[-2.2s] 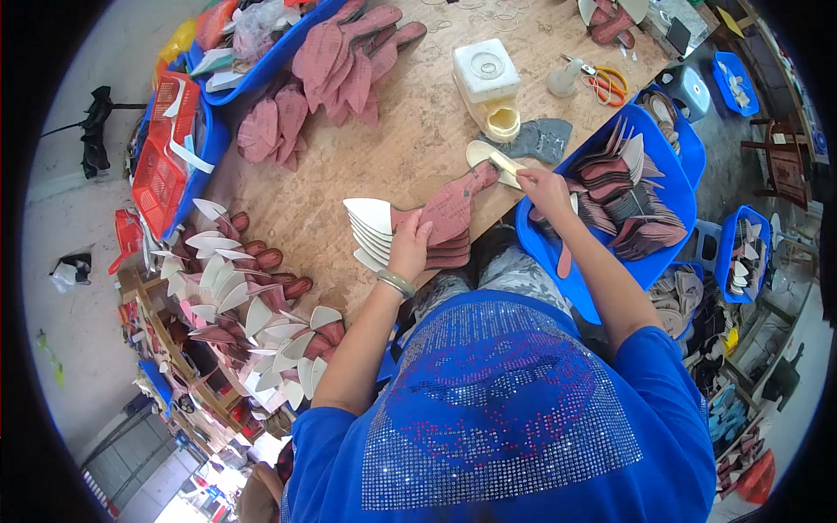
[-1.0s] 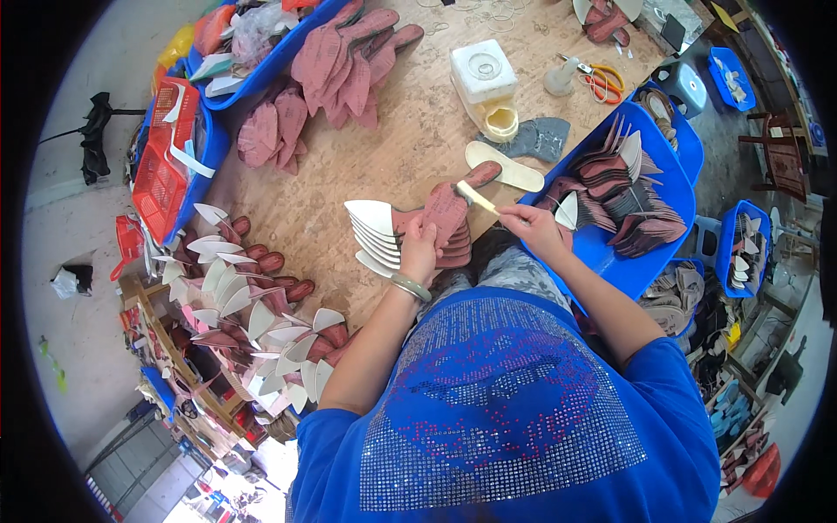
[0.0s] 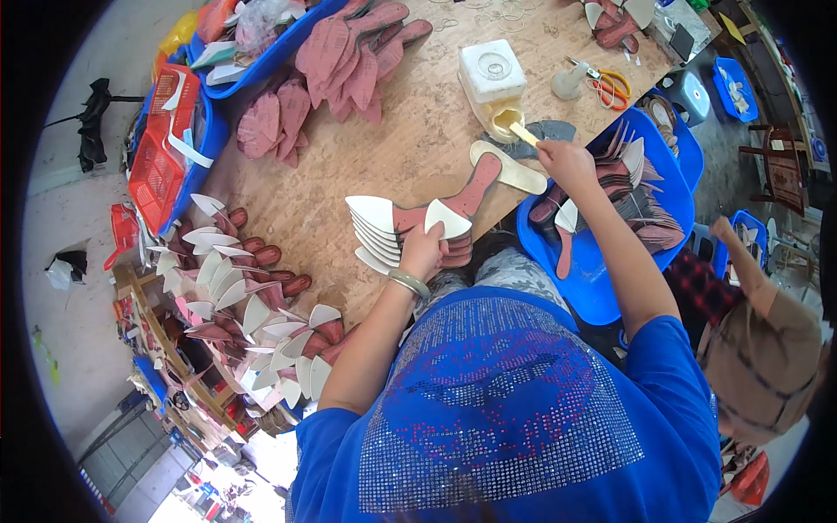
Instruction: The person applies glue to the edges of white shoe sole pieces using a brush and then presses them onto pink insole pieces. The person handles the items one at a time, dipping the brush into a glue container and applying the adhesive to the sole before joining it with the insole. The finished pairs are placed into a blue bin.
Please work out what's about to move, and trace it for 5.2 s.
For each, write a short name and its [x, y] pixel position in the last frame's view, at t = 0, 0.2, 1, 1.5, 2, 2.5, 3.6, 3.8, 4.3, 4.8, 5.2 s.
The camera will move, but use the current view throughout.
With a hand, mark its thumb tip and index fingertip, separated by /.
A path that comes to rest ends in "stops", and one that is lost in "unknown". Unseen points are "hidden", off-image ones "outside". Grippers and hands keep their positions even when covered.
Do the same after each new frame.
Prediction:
cream-handled glue brush: [527, 136] [514, 184] [508, 161] [465, 209] [499, 170] [492, 220] [480, 193] [490, 169] [523, 159] [541, 165] [543, 173]
pink insole with white toe: [466, 200] [465, 201] [467, 205] [469, 204] [469, 208] [466, 206] [459, 216] [384, 195] [278, 137] [305, 115] [306, 105]
left hand: [443, 223]/[445, 233] [440, 223]/[443, 233] [439, 228]/[443, 235] [444, 228]/[447, 235] [441, 230]/[444, 237] [441, 230]/[444, 236] [436, 234]/[443, 245] [357, 231]/[361, 238] [310, 165]/[286, 153] [331, 140]/[330, 149] [314, 136]/[312, 135]
right hand: [542, 150]/[542, 149] [537, 199]/[532, 192] [525, 167]/[523, 164] [485, 218]/[483, 212] [516, 182]/[515, 175] [514, 235]/[512, 227] [500, 204]/[498, 196] [516, 183]/[513, 176] [547, 182]/[544, 175] [561, 186]/[560, 182] [563, 193]/[561, 186]

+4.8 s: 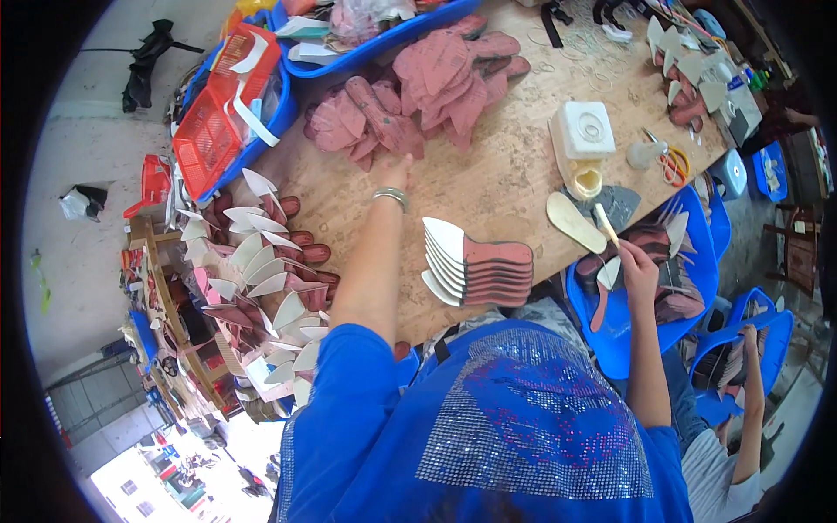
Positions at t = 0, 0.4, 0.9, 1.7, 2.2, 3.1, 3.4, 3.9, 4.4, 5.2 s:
cream-handled glue brush: [608, 228] [607, 234] [604, 232] [605, 239] [604, 242] [596, 184] [600, 209] [552, 249] [574, 226] [576, 224]
pink insole with white toe: [476, 248] [476, 248] [476, 248] [488, 249] [490, 256] [538, 259] [535, 260] [531, 256] stops
left hand: [407, 154]/[403, 162] [393, 145]/[390, 144] [404, 143]/[401, 143] [448, 252]/[455, 220] [429, 262]/[437, 250] [505, 274]/[511, 273] [510, 273]/[513, 271] [503, 271]/[509, 269] [501, 265]/[501, 252] [502, 265]/[498, 253]
right hand: [622, 251]/[621, 246] [622, 256]/[620, 250] [619, 257]/[617, 251] [617, 261]/[614, 255] [615, 265]/[612, 258] [606, 196]/[605, 197] [609, 228]/[609, 221] [572, 269]/[568, 262] [584, 240]/[583, 235] [587, 240]/[586, 237]

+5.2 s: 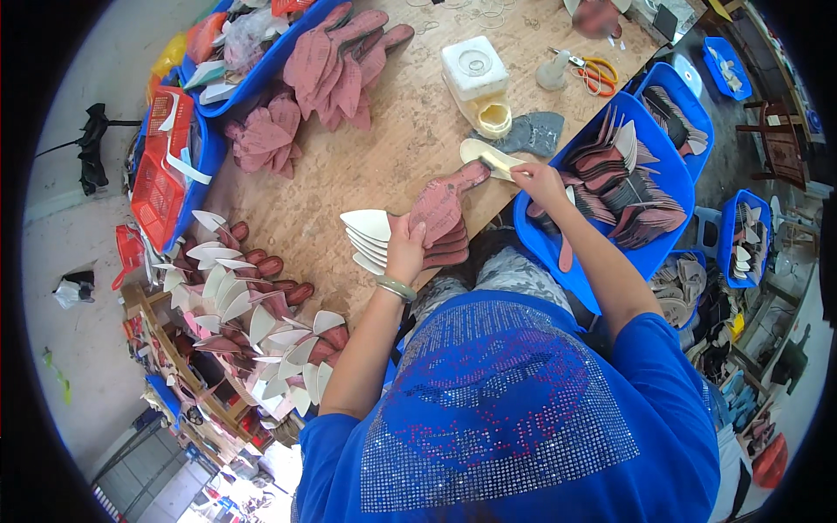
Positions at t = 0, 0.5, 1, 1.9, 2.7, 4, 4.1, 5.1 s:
cream-handled glue brush: [500, 165] [501, 154] [498, 117] [503, 185] [472, 190] [484, 223] [484, 224] [484, 166]
pink insole with white toe: [443, 203] [444, 190] [459, 199] [458, 200] [458, 204] [458, 200] [458, 200] [436, 219]
left hand: [426, 226]/[424, 215] [439, 226]/[424, 221] [435, 220]/[443, 224] [428, 220]/[433, 219] [434, 223]/[442, 224] [430, 222]/[437, 227] [431, 222]/[438, 228] [407, 248]/[417, 255]
right hand: [515, 177]/[516, 175] [523, 166]/[521, 161] [516, 124]/[519, 127] [524, 197]/[521, 192] [494, 199]/[491, 194] [506, 230]/[502, 225] [507, 232]/[502, 230] [499, 181]/[499, 177]

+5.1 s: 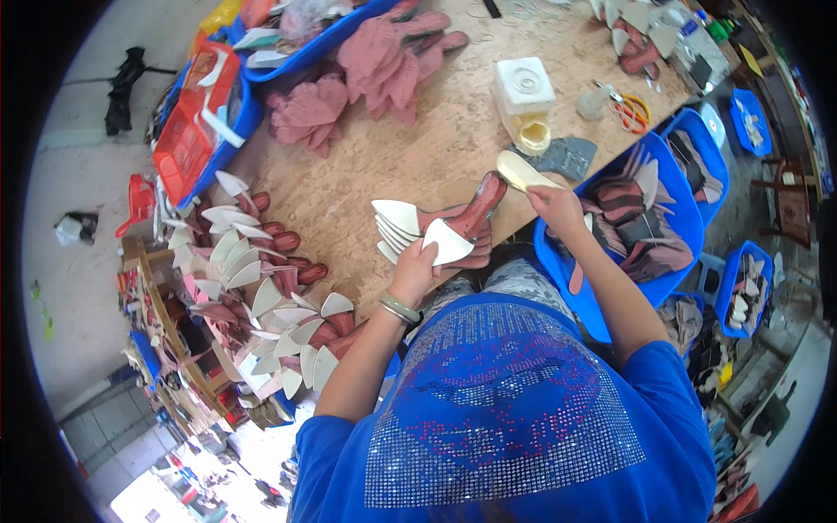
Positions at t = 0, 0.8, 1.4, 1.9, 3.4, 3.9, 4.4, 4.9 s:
cream-handled glue brush: [519, 179] [550, 182] [553, 169] [537, 138] [530, 182] [490, 195] [543, 198] [504, 216]
pink insole with white toe: [468, 221] [281, 114] hidden hidden hidden hidden hidden hidden
pink insole with white toe: [426, 217] [426, 217] [440, 222] [481, 210] [481, 203] stops
left hand: [436, 243]/[444, 252] [306, 139]/[292, 127] [403, 241]/[404, 226] [465, 215]/[470, 217] [447, 218]/[449, 207] [453, 223]/[451, 211] [453, 220]/[460, 213] [454, 218]/[460, 211]
right hand: [531, 196]/[531, 192] [572, 204]/[571, 198] [572, 187]/[572, 181] [551, 148]/[554, 148] [541, 195]/[542, 192] [515, 211]/[512, 204] [550, 215]/[550, 211] [534, 229]/[528, 224]

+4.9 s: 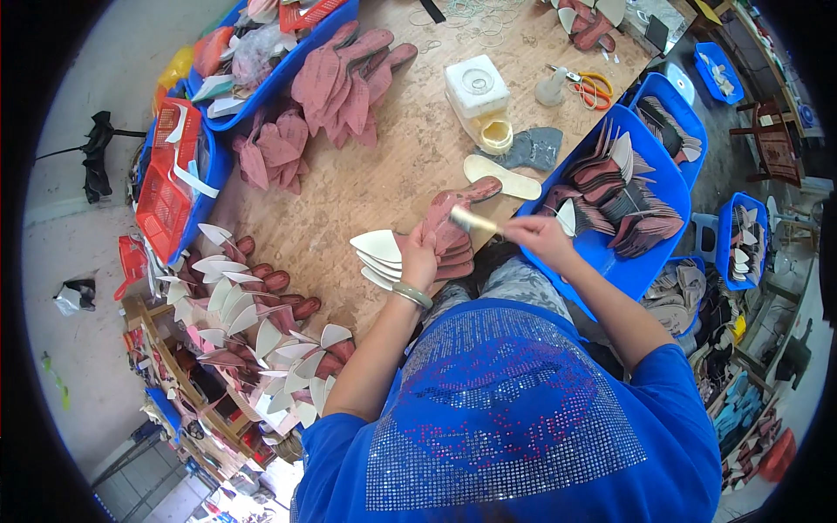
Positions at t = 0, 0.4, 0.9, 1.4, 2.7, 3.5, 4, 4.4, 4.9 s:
cream-handled glue brush: [479, 221] [444, 212] [512, 143] [506, 136] [495, 222] [488, 186] [461, 218] [507, 176] [491, 231]
pink insole with white toe: [452, 212] [456, 212] [464, 212] [466, 218] [462, 216] [464, 218] [467, 217] [470, 220] [462, 216]
left hand: [431, 231]/[436, 223] [446, 234]/[437, 218] [449, 235]/[455, 243] [444, 240]/[451, 260] [433, 237]/[437, 247] [435, 239]/[438, 250] [439, 238]/[445, 247] [438, 240]/[444, 250] [434, 240]/[440, 251]
right hand: [510, 228]/[504, 224] [472, 214]/[469, 209] [530, 152]/[530, 150] [521, 146]/[525, 149] [519, 232]/[517, 225] [510, 194]/[507, 191] [483, 222]/[481, 219] [524, 186]/[523, 183] [516, 244]/[514, 236]

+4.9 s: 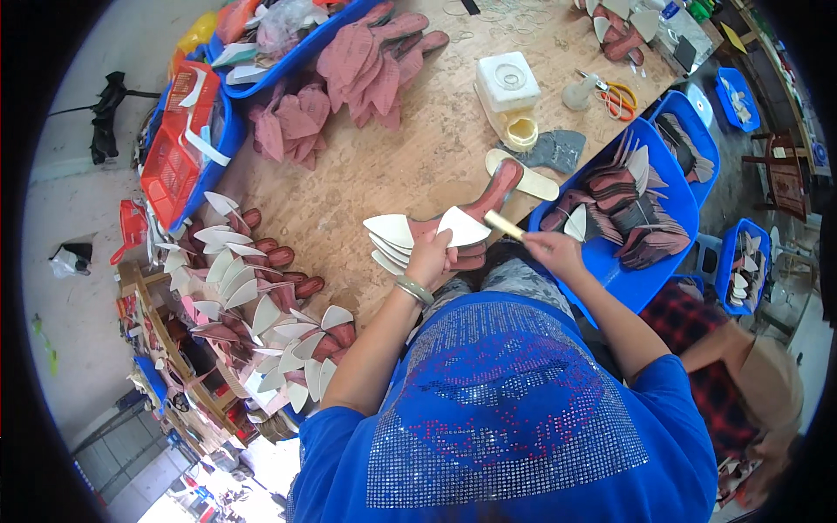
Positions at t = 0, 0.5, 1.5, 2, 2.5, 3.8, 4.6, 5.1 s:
cream-handled glue brush: [507, 226] [450, 218] [513, 161] [558, 157] [542, 138] [511, 194] [476, 197] [525, 175]
pink insole with white toe: [481, 208] [415, 188] hidden hidden hidden hidden hidden hidden
pink insole with white toe: [417, 229] [417, 229] [417, 229] [438, 232] [472, 207] stops
left hand: [450, 229]/[455, 241] [391, 226]/[404, 237] [388, 222]/[384, 194] [403, 246]/[404, 240] [456, 218]/[464, 221] [446, 228]/[454, 225] stops
right hand: [531, 242]/[529, 234] [487, 216]/[482, 212] [540, 178]/[533, 170] [576, 175]/[573, 169] [561, 153]/[560, 149] [531, 210]/[530, 204] [504, 209]/[501, 202] [540, 188]/[540, 186]

